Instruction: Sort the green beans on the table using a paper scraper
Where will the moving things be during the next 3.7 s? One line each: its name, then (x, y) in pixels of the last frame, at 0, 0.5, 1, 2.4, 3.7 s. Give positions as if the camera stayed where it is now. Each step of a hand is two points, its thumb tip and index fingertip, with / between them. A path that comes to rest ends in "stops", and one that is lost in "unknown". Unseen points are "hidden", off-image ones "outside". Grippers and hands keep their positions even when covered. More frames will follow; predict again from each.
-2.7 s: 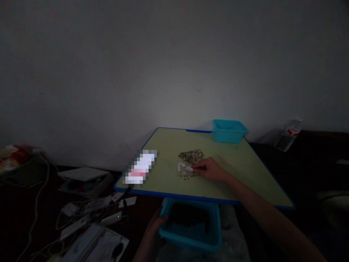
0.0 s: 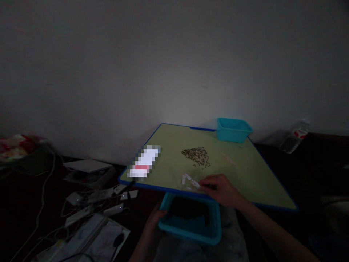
folded paper scraper: (190, 182) (201, 157) (199, 159) (198, 163) (202, 161)
right hand: (202, 188)/(196, 190) (210, 162)/(205, 161) (208, 164)/(203, 163) (207, 167)/(202, 165) (211, 167)/(206, 166)

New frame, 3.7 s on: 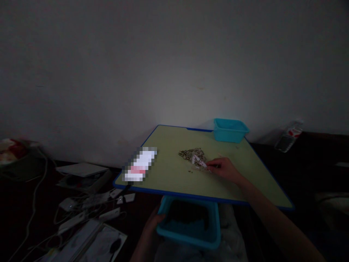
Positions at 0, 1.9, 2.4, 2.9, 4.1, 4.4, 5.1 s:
folded paper scraper: (199, 162) (203, 160) (215, 162) (212, 160) (212, 164) (212, 164) (213, 167)
right hand: (208, 168)/(203, 167) (212, 166)/(208, 165) (227, 168)/(221, 167) (221, 165)/(216, 165) (222, 168)/(217, 168) (222, 169)/(217, 169) (223, 172)/(218, 172)

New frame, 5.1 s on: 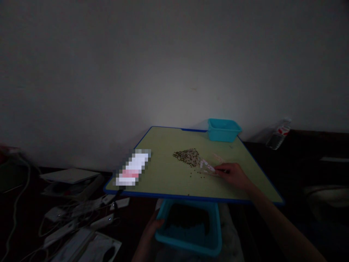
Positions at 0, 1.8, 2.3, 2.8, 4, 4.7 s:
folded paper scraper: (207, 167) (207, 180) (202, 186) (200, 180) (214, 162) (210, 164)
blue plastic basket with dark beans: (189, 226) hidden (196, 229) hidden hidden (191, 228)
right hand: (217, 171)/(212, 172) (218, 185)/(213, 186) (213, 190)/(208, 192) (211, 185)/(206, 186) (224, 169)/(218, 168) (221, 171)/(216, 170)

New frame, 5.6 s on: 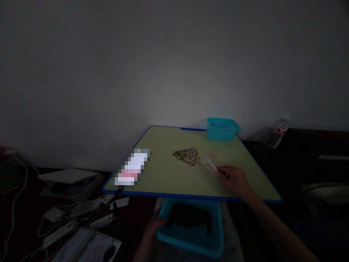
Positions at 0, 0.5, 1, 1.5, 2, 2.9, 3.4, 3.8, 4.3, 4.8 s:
folded paper scraper: (210, 164) (210, 162) (211, 161) (211, 162) (209, 162) (204, 162) (201, 164) (198, 164) (196, 162) (192, 160)
right hand: (220, 171)/(214, 170) (220, 170)/(214, 169) (221, 169)/(215, 168) (221, 169)/(215, 169) (219, 169)/(213, 168) (215, 170)/(209, 170) (212, 170)/(206, 170) (209, 170)/(203, 170) (205, 168)/(200, 168) (202, 167)/(197, 168)

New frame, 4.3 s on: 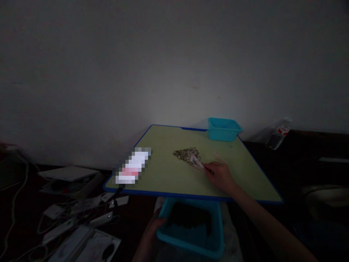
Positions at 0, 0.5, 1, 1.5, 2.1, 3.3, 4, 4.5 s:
folded paper scraper: (197, 162) (193, 160) (188, 160) (186, 160) (189, 170) (163, 177) (200, 174) (212, 158)
left hand: (164, 217)/(168, 207) (165, 216)/(170, 203) (166, 217)/(170, 207) (164, 210)/(169, 207) (166, 214)/(169, 208) (163, 208)/(168, 200) (164, 216)/(170, 207) (165, 217)/(169, 207)
right hand: (206, 168)/(201, 168) (202, 167)/(198, 168) (199, 167)/(198, 170) (197, 164)/(197, 169) (200, 169)/(200, 174) (169, 193)/(171, 195) (213, 188)/(207, 185) (223, 168)/(220, 169)

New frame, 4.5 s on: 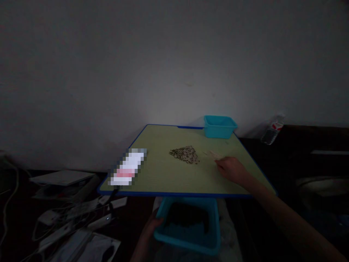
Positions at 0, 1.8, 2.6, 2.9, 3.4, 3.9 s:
folded paper scraper: (209, 156) (195, 145) (195, 144) (191, 146) (187, 151) (184, 154)
blue plastic basket with dark beans: (188, 224) (184, 222) (181, 220) stops
left hand: (163, 217)/(167, 207) (158, 216)/(163, 205) (157, 215)/(162, 204) (157, 214)/(162, 206) (157, 214)/(161, 202) (157, 213)/(161, 206)
right hand: (220, 165)/(217, 166) (201, 151)/(198, 153) (200, 150)/(196, 151) (197, 152)/(193, 151) (196, 154)/(190, 153) (194, 157)/(188, 155)

